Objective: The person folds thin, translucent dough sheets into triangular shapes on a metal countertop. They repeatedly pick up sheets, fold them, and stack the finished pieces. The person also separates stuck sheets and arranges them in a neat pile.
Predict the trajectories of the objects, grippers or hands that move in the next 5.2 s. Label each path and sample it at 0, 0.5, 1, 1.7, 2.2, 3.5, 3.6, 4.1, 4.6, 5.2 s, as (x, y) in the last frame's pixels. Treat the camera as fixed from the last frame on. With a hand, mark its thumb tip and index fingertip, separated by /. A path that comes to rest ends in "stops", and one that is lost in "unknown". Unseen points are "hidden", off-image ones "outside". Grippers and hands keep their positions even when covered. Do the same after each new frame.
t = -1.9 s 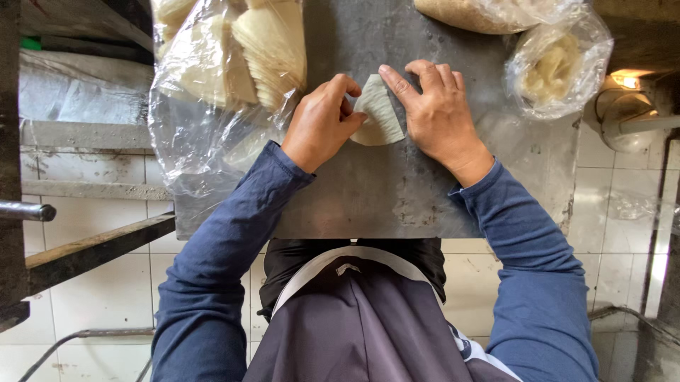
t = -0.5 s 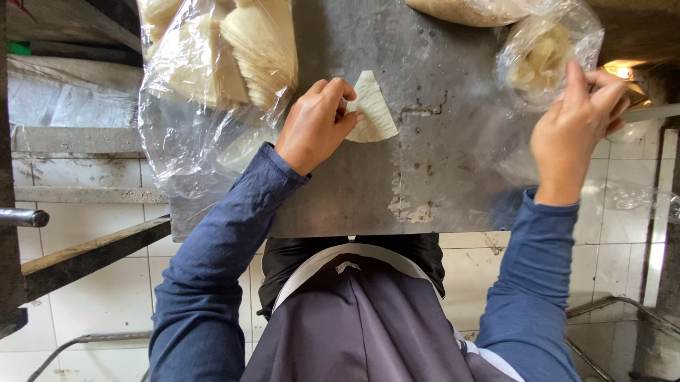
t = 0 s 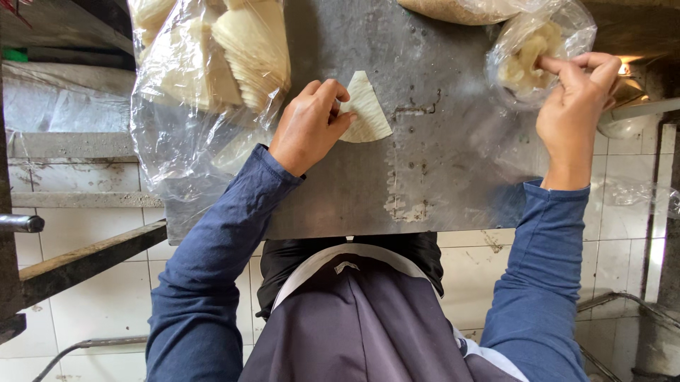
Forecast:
right hand: (563, 94)/(540, 73) (554, 84)/(539, 70) (554, 75)/(531, 80) (384, 99)/(362, 78) (392, 85)/(372, 67) (541, 117)/(537, 90) (545, 121)/(554, 93) (544, 125)/(557, 99) (552, 119)/(547, 120) (555, 108)/(576, 89)

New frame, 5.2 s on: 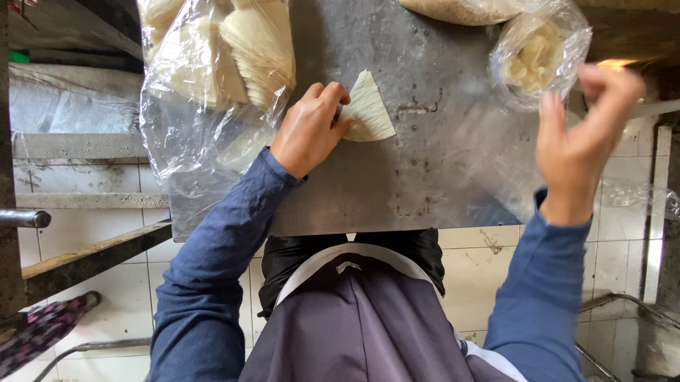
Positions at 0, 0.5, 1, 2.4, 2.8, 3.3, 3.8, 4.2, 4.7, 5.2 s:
small spoon: hidden hidden hidden (482, 23) (377, 118) (370, 118) (386, 112) outside hidden hidden
portion of brown filling: hidden hidden hidden (467, 15) (364, 119) stops
left hand: (348, 124)/(344, 101) (347, 125)/(342, 106) (348, 126)/(343, 106) (344, 131)/(337, 109) (337, 128)/(333, 104) (338, 129)/(332, 104) (336, 128)/(333, 104) (339, 123)/(334, 103) (339, 114)/(339, 102) (345, 128)/(341, 111)
right hand: (556, 108)/(576, 89) (508, 1)/(518, 6) outside (518, 49)/(515, 42) (401, 120)/(393, 113) (396, 132)/(383, 120) (402, 125)/(392, 120) (589, 26)/(581, 11) (402, 142)/(394, 123) (394, 140)/(389, 125)

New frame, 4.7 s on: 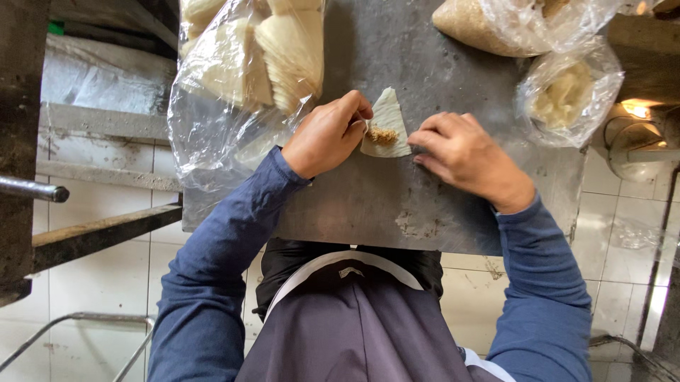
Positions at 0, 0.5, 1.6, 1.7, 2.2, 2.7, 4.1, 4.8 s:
left hand: (362, 123)/(363, 112) (365, 138)/(364, 121) (370, 137)/(367, 122) (371, 138)/(367, 123) (374, 141)/(367, 124) (376, 148)/(370, 125) (374, 147)/(371, 135) (371, 150)/(370, 143)
right hand: (421, 158)/(415, 139) (413, 156)/(410, 141) (409, 147)/(408, 132) (406, 152)/(404, 133) (404, 148)/(402, 137) (408, 144)/(408, 136) (392, 150)/(392, 136) (393, 157)/(388, 141)

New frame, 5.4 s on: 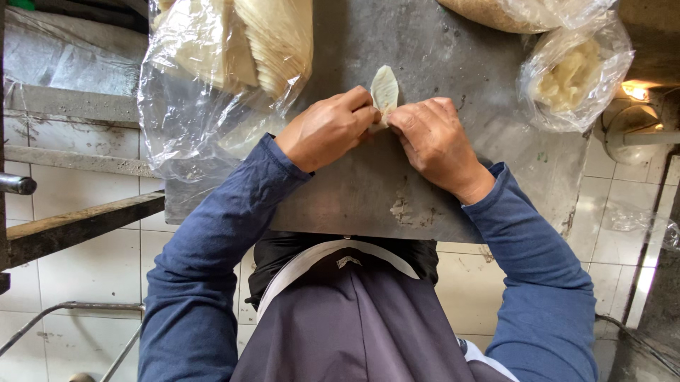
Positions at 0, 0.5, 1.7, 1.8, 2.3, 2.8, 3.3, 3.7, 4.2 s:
triangular dough wrapper: (385, 98) (383, 94) (383, 89) (383, 88) (384, 84) (383, 83) (384, 82) (380, 79) (385, 92)
left hand: (364, 135)/(368, 117) (366, 107)/(370, 99) (373, 112)/(365, 105) (371, 110)/(362, 102) (371, 104)/(365, 95) (367, 97)/(364, 89) (372, 94)/(366, 87) (373, 88)/(366, 82) (375, 101)/(367, 94)
right hand: (395, 128)/(391, 119) (393, 108)/(391, 99) (384, 116)/(386, 107) (383, 112)/(384, 103) (382, 108)/(385, 98) (384, 107)/(386, 94) (389, 97)/(389, 84) (389, 94)/(387, 74) (393, 106)/(387, 90)

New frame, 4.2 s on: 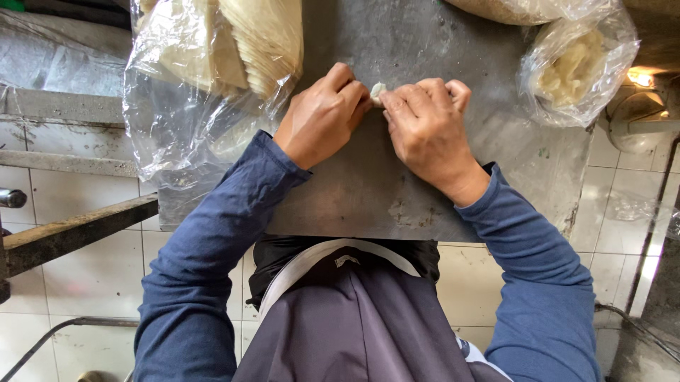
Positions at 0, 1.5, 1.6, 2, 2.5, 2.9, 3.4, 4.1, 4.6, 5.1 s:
clear plastic bag of dough sheets: (210, 85) (210, 85) (210, 85) (210, 85) (204, 96) (191, 95) (192, 84) (211, 70) stops
thin translucent dough sheet: (236, 140) (236, 140) (236, 140) (236, 140) (236, 140) (236, 140) (261, 151) (381, 68) (373, 75) (409, 82)
thin translucent dough sheet: hidden hidden hidden hidden hidden hidden hidden hidden (382, 104) (356, 102)
left hand: (368, 104)/(360, 97) (378, 120)/(385, 104) (377, 130)/(383, 115) (182, 195)/(176, 197) (152, 175)/(161, 182) (113, 159)/(132, 161) (89, 146)/(101, 144) (352, 66)/(393, 85) (327, 43)/(370, 53) (369, 86)/(374, 70)
right hand: (387, 109)/(380, 93) (544, 215)/(551, 201) (538, 211)/(544, 195) (535, 190)/(534, 181) unknown

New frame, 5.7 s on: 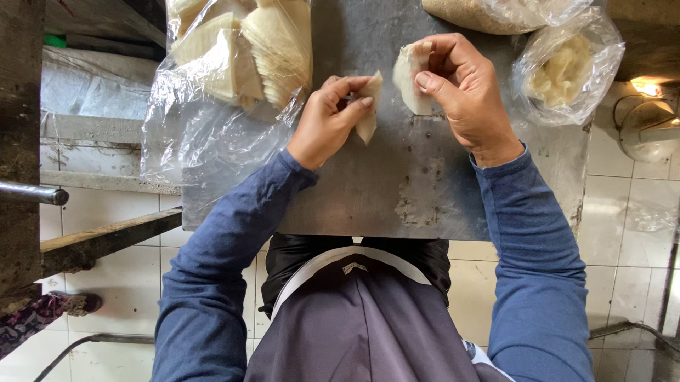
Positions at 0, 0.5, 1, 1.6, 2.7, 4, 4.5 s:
clear plastic bag of dough sheets: (229, 85) (229, 85) (229, 85) (238, 79) (233, 80) (265, 91) (242, 72)
thin translucent dough sheet: (411, 77) (400, 82) (341, 176) (249, 193) (245, 208) (245, 208) hidden
thin translucent dough sheet: (368, 108) (360, 97) (341, 177) (248, 193) (245, 208) (245, 208) hidden
stack of dough sheets: (218, 62) (218, 62) (218, 62) (218, 62) (220, 59) (202, 114) (370, 50)
left hand: (369, 100)/(374, 81) (351, 77)/(357, 81) (342, 162)/(345, 146) (255, 183)/(243, 168) (222, 94)/(214, 76) (131, 154)/(96, 131) (334, 39)/(333, 10)
right hand: (419, 76)/(419, 52) (400, 87)/(396, 70) (402, 83)/(394, 77) (282, 140)/(268, 126) (337, 137)/(337, 133) (251, 177)/(230, 135) (366, 155)/(356, 118)

